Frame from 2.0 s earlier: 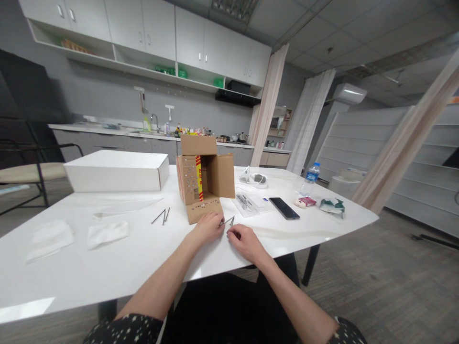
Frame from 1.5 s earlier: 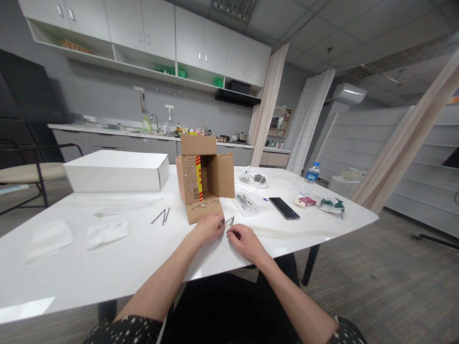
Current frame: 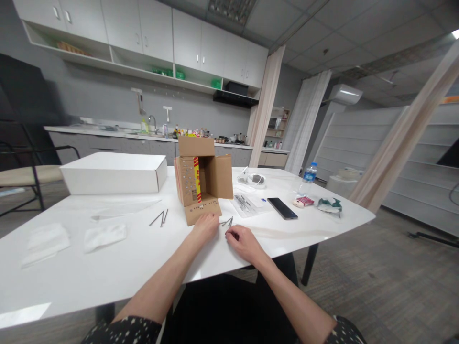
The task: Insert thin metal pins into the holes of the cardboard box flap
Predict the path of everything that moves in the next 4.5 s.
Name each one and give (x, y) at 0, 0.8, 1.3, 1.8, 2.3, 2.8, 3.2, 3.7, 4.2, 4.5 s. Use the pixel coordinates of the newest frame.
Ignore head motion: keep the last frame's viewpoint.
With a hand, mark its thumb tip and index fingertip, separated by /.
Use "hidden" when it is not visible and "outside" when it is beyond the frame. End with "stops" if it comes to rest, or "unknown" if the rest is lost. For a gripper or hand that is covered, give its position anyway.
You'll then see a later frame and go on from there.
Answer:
thin metal pin: (226, 222) (226, 222) (226, 222) (226, 222) (230, 223) (236, 222) stops
left hand: (214, 223)/(216, 222) (222, 215)/(222, 216) (222, 222)/(222, 221) (221, 225)/(222, 220) (223, 226)/(228, 225) (223, 228)/(225, 230) (222, 227)/(225, 225) (217, 211)/(222, 209) (217, 221)/(220, 220) (221, 223)/(221, 224)

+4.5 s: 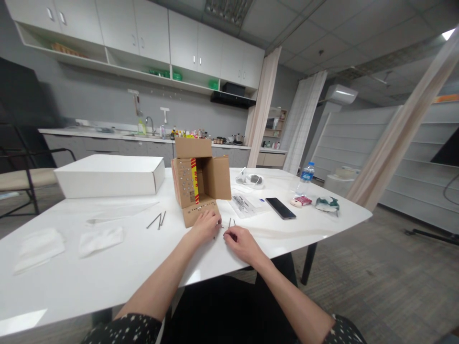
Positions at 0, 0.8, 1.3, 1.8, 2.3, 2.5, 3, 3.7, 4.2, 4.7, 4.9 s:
thin metal pin: (220, 226) (202, 201) (195, 202) (197, 203) (199, 205) hidden hidden hidden hidden hidden hidden
thin metal pin: (214, 236) (214, 236) (214, 236) (214, 236) (214, 236) (214, 236) hidden hidden hidden (218, 219) (218, 213)
left hand: (220, 225)/(219, 225) (201, 202)/(202, 203) (196, 200)/(196, 206) (196, 203)/(195, 210) (197, 207)/(198, 207) (202, 211)/(202, 212) (219, 227)/(217, 226) (212, 227)/(219, 224) (217, 219)/(220, 220) (218, 218)/(219, 219) (216, 215)/(217, 215)

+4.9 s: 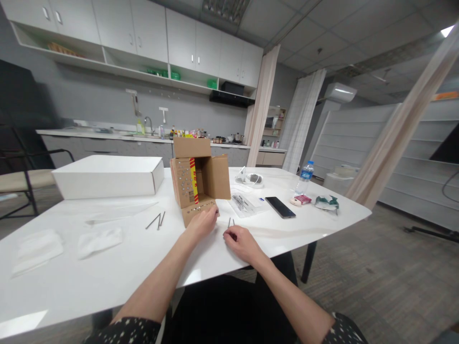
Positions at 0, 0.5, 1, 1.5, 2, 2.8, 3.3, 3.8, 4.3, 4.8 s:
thin metal pin: (217, 213) (206, 201) hidden hidden hidden hidden hidden hidden hidden hidden
left hand: (215, 215)/(216, 215) (205, 205)/(206, 205) (199, 206)/(201, 204) (199, 207)/(202, 203) (201, 205)/(203, 204) (201, 206)/(204, 203) (202, 207)/(206, 203) (208, 213)/(212, 212) stops

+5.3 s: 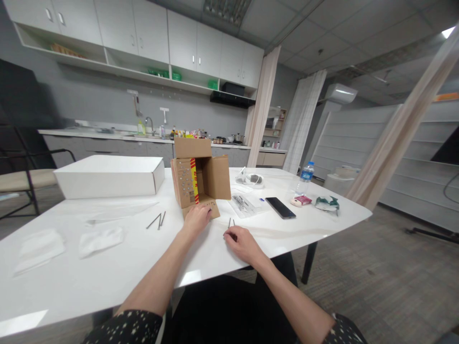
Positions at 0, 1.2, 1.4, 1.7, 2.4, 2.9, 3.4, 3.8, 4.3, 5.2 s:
left hand: (210, 211)/(210, 214) (207, 209)/(209, 206) (207, 209)/(208, 206) (206, 211)/(208, 207) (208, 215)/(211, 215) (207, 218)/(210, 221) (211, 220)/(211, 223) (207, 219)/(208, 221) (208, 214)/(209, 214) (214, 212)/(212, 215)

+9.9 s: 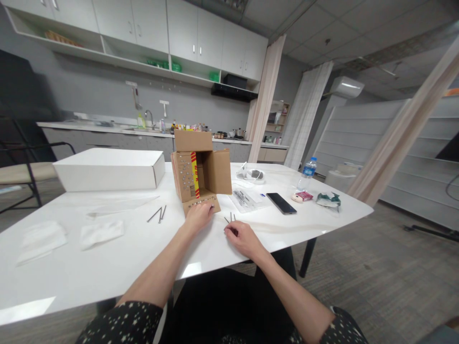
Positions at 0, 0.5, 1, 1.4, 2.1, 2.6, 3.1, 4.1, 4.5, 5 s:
thin metal pin: hidden hidden (217, 212) (218, 214) (220, 218) (219, 218) (218, 212) (217, 201) (204, 194) (198, 197)
left hand: (212, 208)/(212, 210) (212, 209)/(212, 212) (214, 212)/(213, 215) (215, 215)/(216, 219) (216, 218)/(218, 219) (215, 216)/(217, 217) (219, 218)/(220, 218) (215, 206)/(219, 203) (203, 196)/(206, 195) (197, 193)/(198, 193)

